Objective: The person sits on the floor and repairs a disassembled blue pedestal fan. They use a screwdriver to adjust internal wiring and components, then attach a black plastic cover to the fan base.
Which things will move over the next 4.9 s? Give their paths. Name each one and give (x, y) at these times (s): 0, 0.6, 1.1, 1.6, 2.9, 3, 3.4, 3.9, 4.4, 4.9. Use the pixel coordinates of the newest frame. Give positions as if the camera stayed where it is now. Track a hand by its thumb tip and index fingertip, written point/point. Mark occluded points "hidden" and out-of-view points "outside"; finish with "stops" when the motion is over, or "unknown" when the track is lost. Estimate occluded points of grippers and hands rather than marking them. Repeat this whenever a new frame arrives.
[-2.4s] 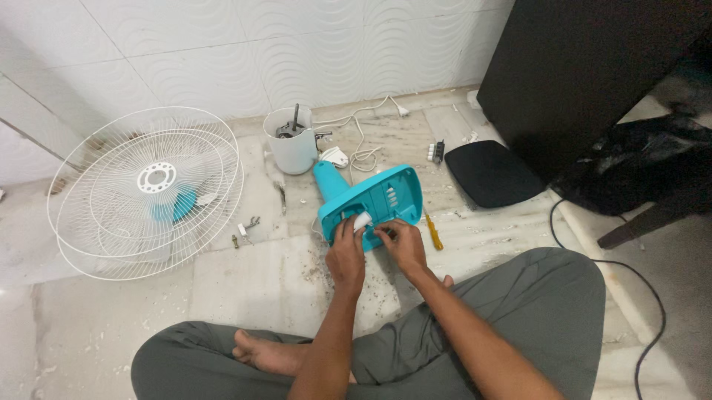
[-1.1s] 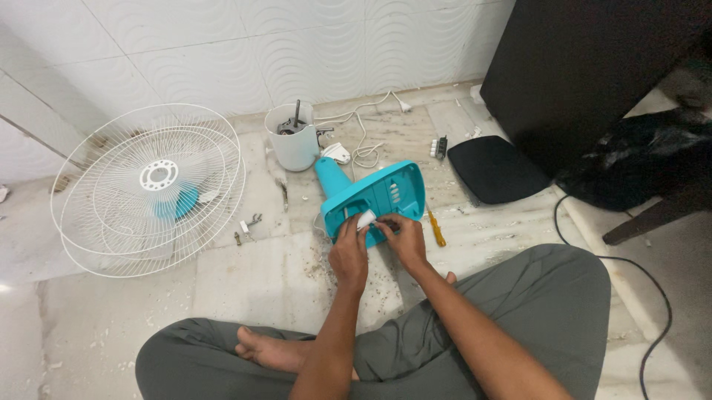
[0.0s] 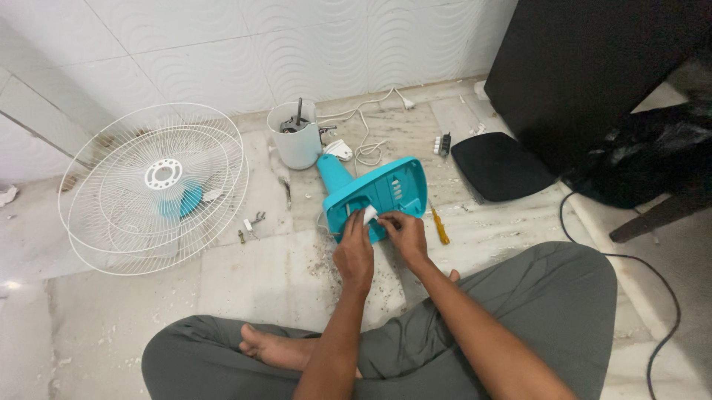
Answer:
yellow-handled screwdriver: (439, 224) (439, 224) (439, 224) (439, 224) (442, 215) (422, 227) (395, 235) stops
left hand: (367, 226)/(361, 208) (348, 223)/(324, 203) (334, 225)/(327, 214) stops
right hand: (380, 221)/(382, 215) (380, 222)/(382, 216) (382, 220)/(383, 215) (381, 222)/(383, 218) (438, 213)/(445, 213) (416, 226)/(420, 227) (393, 237)/(397, 233) (392, 235)/(394, 230) (395, 229)/(391, 243) (389, 233)/(392, 235)

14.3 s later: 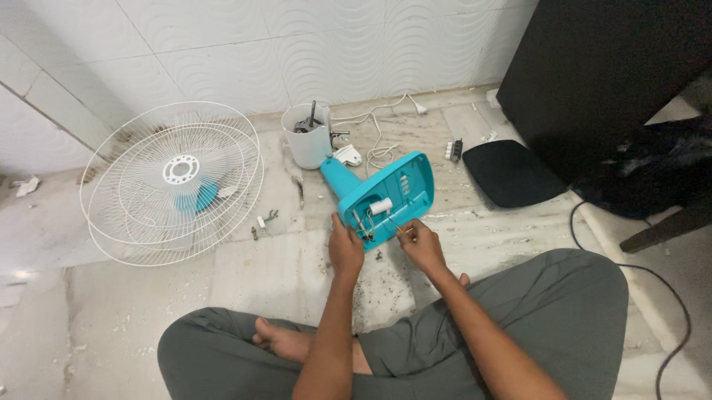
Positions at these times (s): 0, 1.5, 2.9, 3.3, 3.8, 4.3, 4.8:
blue plastic fan base: (382, 198) (396, 206) stops
yellow-handled screwdriver: (405, 231) (436, 220) (526, 202) (522, 198) (486, 194) stops
black plastic base cover: (512, 173) (512, 173) (513, 167) (524, 144) (437, 144) (444, 141) (448, 140)
left hand: (350, 225)/(337, 213) (360, 224)/(351, 218) (363, 219)/(347, 207) (356, 220)/(354, 203) (354, 218)/(344, 205) (362, 220)/(353, 211) (359, 222)/(348, 198)
right hand: (400, 233)/(405, 231) (423, 210)/(424, 209) (514, 190)/(520, 198) (504, 182)/(515, 185) (475, 181)/(476, 182) (475, 181)/(475, 179) (477, 182)/(482, 181)

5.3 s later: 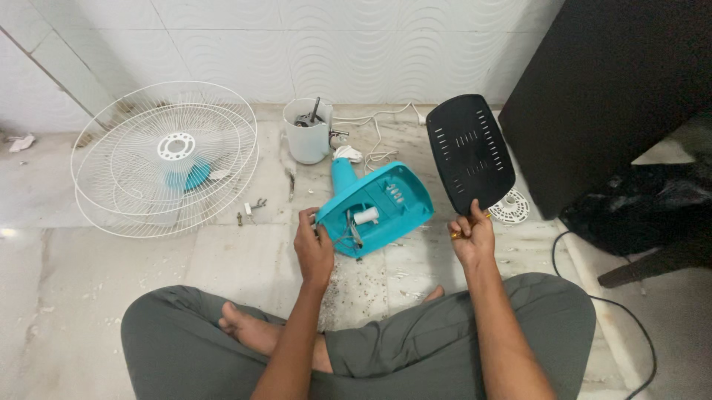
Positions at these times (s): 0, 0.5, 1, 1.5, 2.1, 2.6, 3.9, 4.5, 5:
blue plastic fan base: (373, 206) (373, 205) (372, 206) (372, 208) (376, 207) (371, 207) (341, 182) stops
yellow-handled screwdriver: (474, 224) (472, 223) (469, 226) (471, 224) (454, 227) (450, 229) (442, 222) (432, 238) (423, 251)
black plastic base cover: (471, 153) (463, 153) (464, 159) (471, 159) (452, 175) (444, 186) (429, 152) (365, 187) (386, 200)
left hand: (318, 226)/(316, 210) (343, 246)/(330, 230) (351, 250)/(337, 240) (361, 253)/(337, 234) (365, 253)/(364, 250) (371, 252)/(362, 244) (363, 232)/(359, 225) (351, 219)/(345, 209) (359, 225)/(357, 222)
right hand: (477, 200)/(478, 206) (468, 201)/(474, 202) (462, 204)/(470, 202) (462, 204)/(472, 202) (444, 206)/(450, 212) (430, 217)/(443, 216) (423, 213)/(433, 208) (447, 213)/(442, 222) (442, 215)/(439, 212)

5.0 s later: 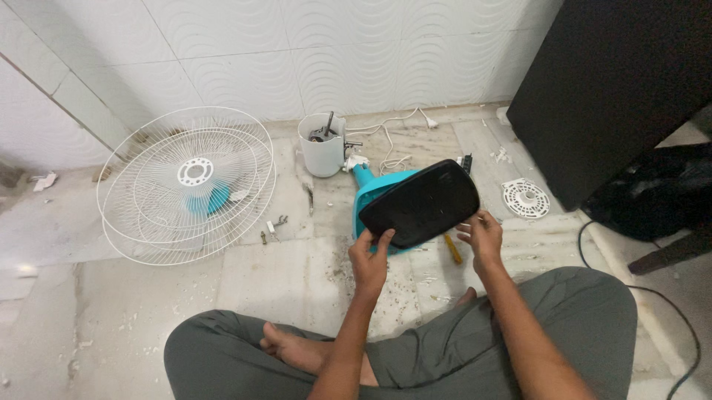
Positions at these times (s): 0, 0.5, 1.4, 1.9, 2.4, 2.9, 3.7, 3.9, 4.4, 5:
blue plastic fan base: (378, 194) (378, 194) (378, 194) (378, 194) (378, 194) (378, 194) (416, 194) (414, 195) (417, 195) (412, 198)
black plastic base cover: (419, 204) (422, 230) (443, 209) (427, 216) (415, 233) (409, 220) (397, 215) stops
left hand: (392, 232)/(388, 229) (389, 233)/(389, 227) (364, 226)/(374, 216) (377, 243)/(373, 216) (378, 232)/(378, 221) (374, 233)/(363, 218) (359, 228)/(354, 219) (355, 228)/(350, 220) (357, 225)/(353, 227) (354, 221)/(347, 210)
right hand: (469, 214)/(464, 212) (483, 199)/(433, 215) (500, 200)/(493, 191) (470, 206)/(476, 187) (446, 213)/(463, 190) (441, 215)/(451, 198) (434, 215)/(442, 201) (432, 216)/(439, 204) (432, 214)/(438, 201) (429, 214)/(429, 206)

